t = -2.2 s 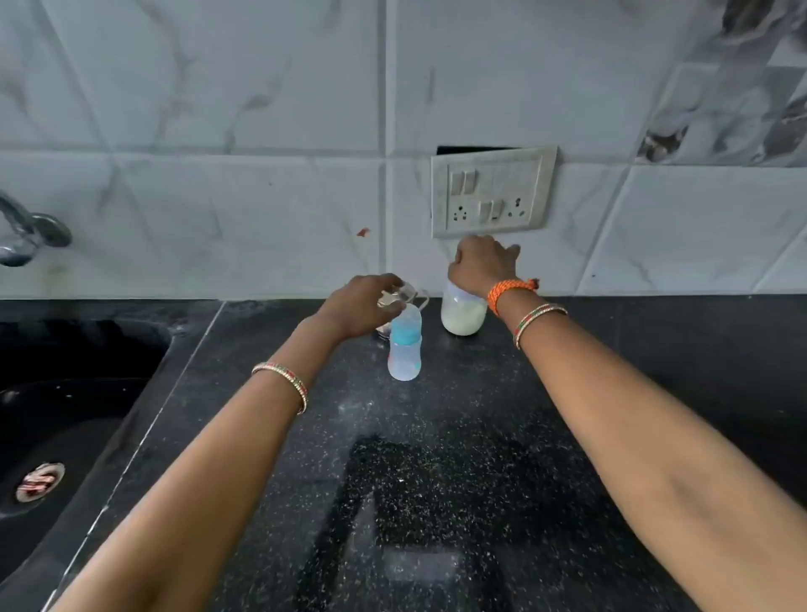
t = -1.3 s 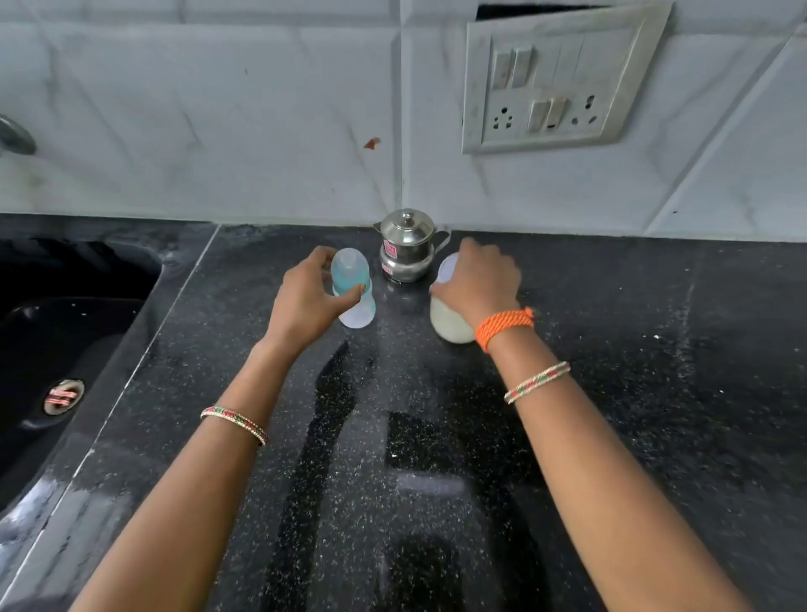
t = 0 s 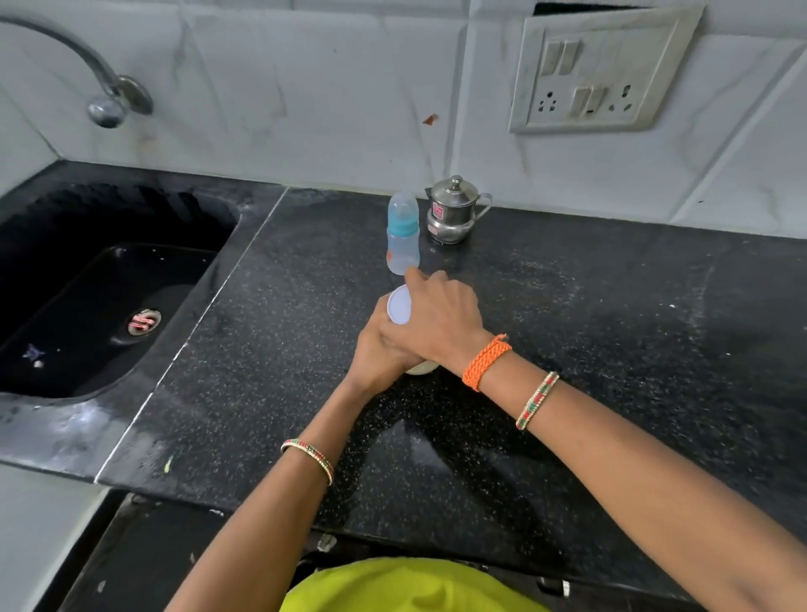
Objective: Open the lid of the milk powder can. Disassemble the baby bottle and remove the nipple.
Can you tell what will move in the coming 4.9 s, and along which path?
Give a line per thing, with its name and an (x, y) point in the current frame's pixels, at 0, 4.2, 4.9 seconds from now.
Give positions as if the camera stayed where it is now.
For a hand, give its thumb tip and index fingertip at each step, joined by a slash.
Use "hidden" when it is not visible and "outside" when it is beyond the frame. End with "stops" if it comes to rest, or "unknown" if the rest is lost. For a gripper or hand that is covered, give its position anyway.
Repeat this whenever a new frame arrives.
glass jar of milk powder: (421, 363) (491, 312) (491, 312)
round lavender jar lid: (405, 304) (471, 374) (477, 383)
left hand: (440, 350)/(412, 294) (456, 354)/(446, 281) (383, 341)/(389, 310)
right hand: (382, 312)/(414, 281) (481, 385)/(484, 341) (454, 381)/(468, 368)

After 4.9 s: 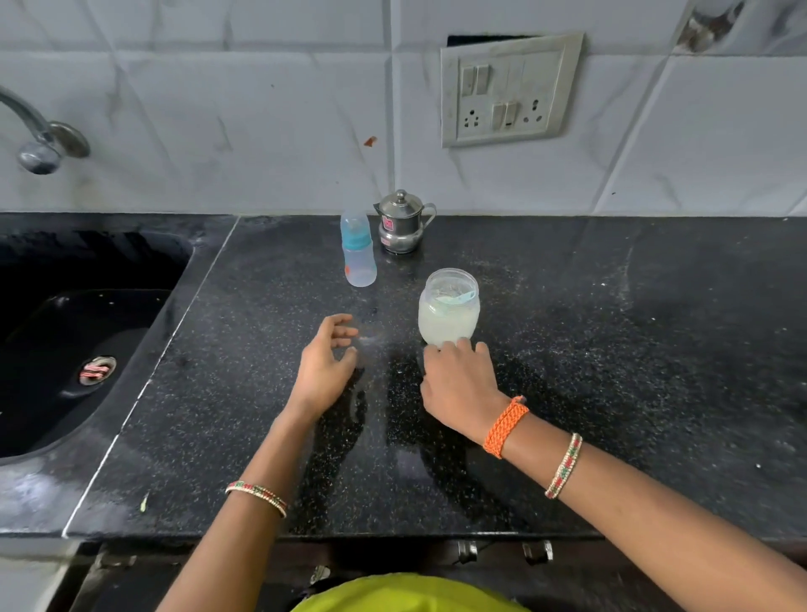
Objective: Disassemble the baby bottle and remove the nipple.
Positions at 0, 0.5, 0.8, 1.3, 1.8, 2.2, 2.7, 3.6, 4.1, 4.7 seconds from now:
translucent baby bottle body: (359, 266) (358, 265) (339, 269) (331, 327) (306, 329) (317, 342) (317, 328) (344, 321) (330, 300) (318, 292)
clear dome bottle cap: (354, 225) (353, 222) (345, 225) (323, 264) (323, 257) (374, 234) (358, 312) hidden hidden (350, 319)
nipple with turquoise ring: (357, 240) (351, 241) (341, 243) (327, 296) (317, 285) (311, 295) (309, 285) (349, 266) (330, 249) (316, 238)
left hand: (351, 348)/(353, 319) (319, 267)/(305, 236) (352, 270)/(336, 243) (348, 323)/(346, 302) (319, 336)/(341, 317) (332, 327)/(339, 325) (327, 312)/(321, 296) (361, 302)/(357, 298) (347, 283)/(344, 281) (333, 276)/(332, 269)
right hand: (421, 374)/(433, 361) (341, 229)/(361, 206) (324, 233)/(339, 220) (305, 283)/(303, 263) (305, 283)/(296, 256) (364, 218)/(368, 213) (345, 317)/(354, 303) (319, 264)/(319, 271) (332, 236)/(337, 247) (317, 245)/(326, 237)

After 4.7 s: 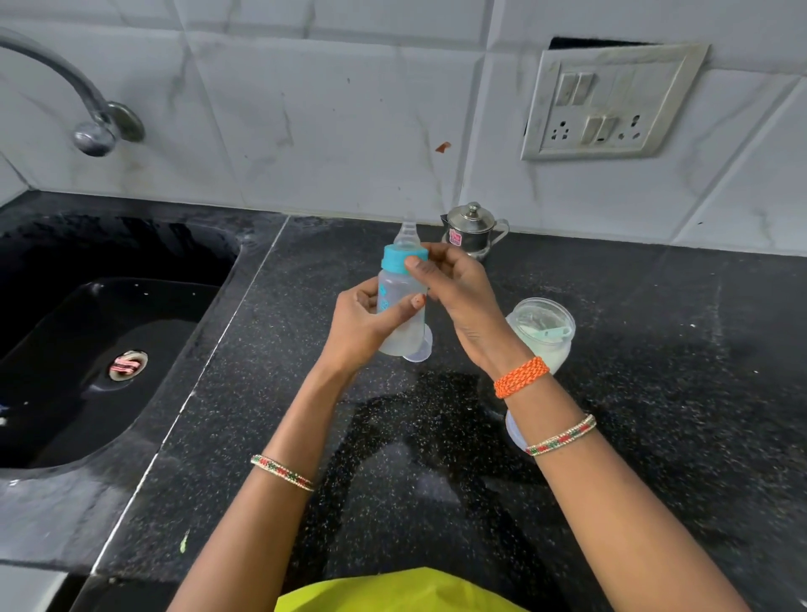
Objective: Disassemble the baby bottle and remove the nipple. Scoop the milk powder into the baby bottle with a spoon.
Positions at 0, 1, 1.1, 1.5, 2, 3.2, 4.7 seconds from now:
translucent baby bottle body: (401, 315) (378, 384) stops
nipple with turquoise ring: (405, 254) (439, 378) (439, 384) (444, 395) stops
pale green measuring scoop: (550, 333) (550, 333) (550, 333) (550, 333) (540, 332) (531, 331) (571, 308)
left hand: (422, 299)/(418, 290) (401, 402)/(382, 357) (400, 404)/(383, 356) (406, 373)/(358, 315) (480, 336)/(495, 314) (531, 366)/(516, 316) (513, 362)/(499, 316)
right hand: (406, 262)/(412, 252) (417, 379)/(443, 369) (420, 386)/(446, 371) (452, 372)/(458, 341) (554, 311)/(552, 309) (532, 329)/(531, 332) (599, 303)/(590, 309)

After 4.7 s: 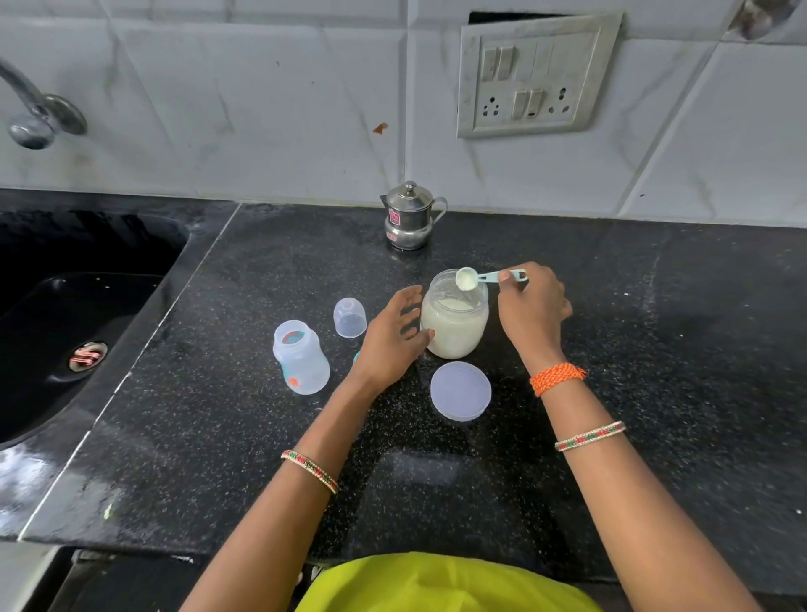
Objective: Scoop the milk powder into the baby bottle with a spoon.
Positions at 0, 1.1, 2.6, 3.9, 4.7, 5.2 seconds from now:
pale green measuring scoop: (487, 278) (384, 265) (307, 331) (450, 293) (457, 306) (457, 306)
left hand: (431, 332)/(420, 289) (248, 325)/(251, 307) (320, 360)/(294, 325) (388, 307)/(402, 285) (277, 334)/(289, 311) (281, 389)/(276, 341)
right hand: (510, 271)/(505, 277) (409, 258)/(404, 274) (340, 320)/(319, 323) (458, 277)/(458, 277) (364, 337)/(365, 329) (358, 369)/(368, 343)

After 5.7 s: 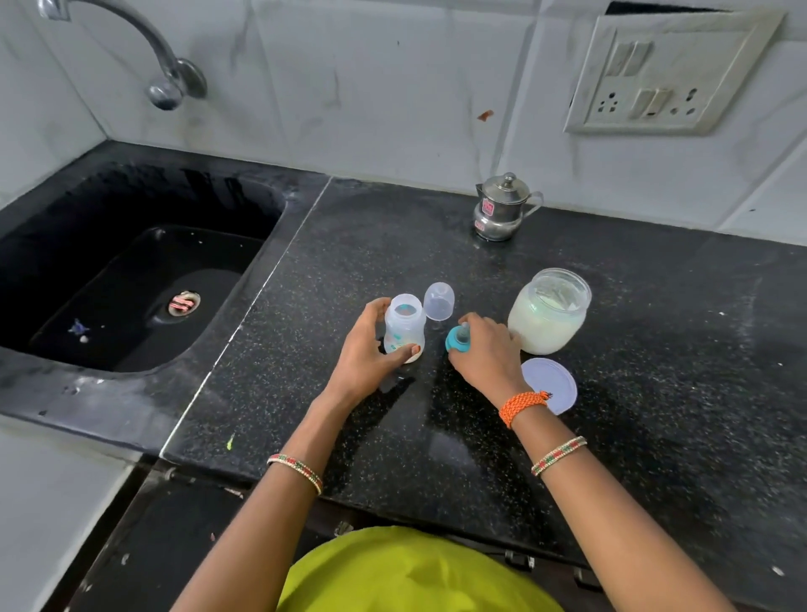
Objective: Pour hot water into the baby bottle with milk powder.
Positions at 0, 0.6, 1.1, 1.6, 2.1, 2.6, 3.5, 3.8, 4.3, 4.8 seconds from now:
translucent baby bottle body: (405, 328) (422, 219) (432, 223) (409, 234) (380, 299) (392, 324) stops
small steel kettle with lid: (501, 208) (501, 208) (498, 209) (490, 217) (453, 267) (459, 288) stops
left hand: (416, 349)/(396, 303) (432, 237)/(417, 207) (442, 240)/(430, 212) (420, 251)/(407, 221) (393, 319)/(380, 287) (401, 345)/(392, 308) (405, 348)/(396, 309) (404, 349)/(396, 309) (400, 355)/(396, 310) (403, 357)/(382, 307)
right hand: (451, 349)/(464, 321) (518, 207)/(530, 194) (514, 210)/(522, 222) (513, 198)/(512, 217) (474, 236)/(481, 248) (480, 250)/(486, 261) (461, 249)/(473, 255) (459, 247)/(472, 254) (460, 251)/(472, 258) (467, 251)/(479, 259)

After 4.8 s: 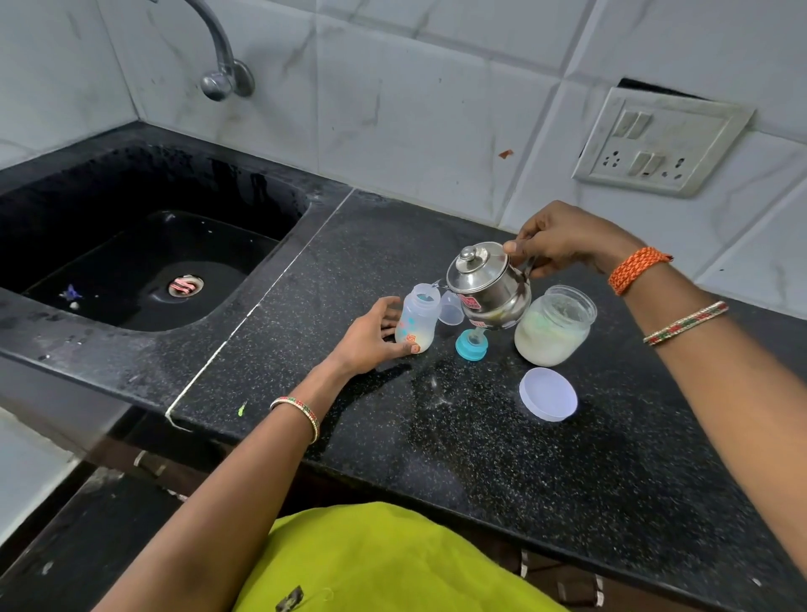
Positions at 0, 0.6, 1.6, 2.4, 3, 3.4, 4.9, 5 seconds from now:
left hand: (418, 350)/(401, 304) (417, 353)/(402, 304) (381, 350)/(391, 314) (379, 355)/(400, 323) stops

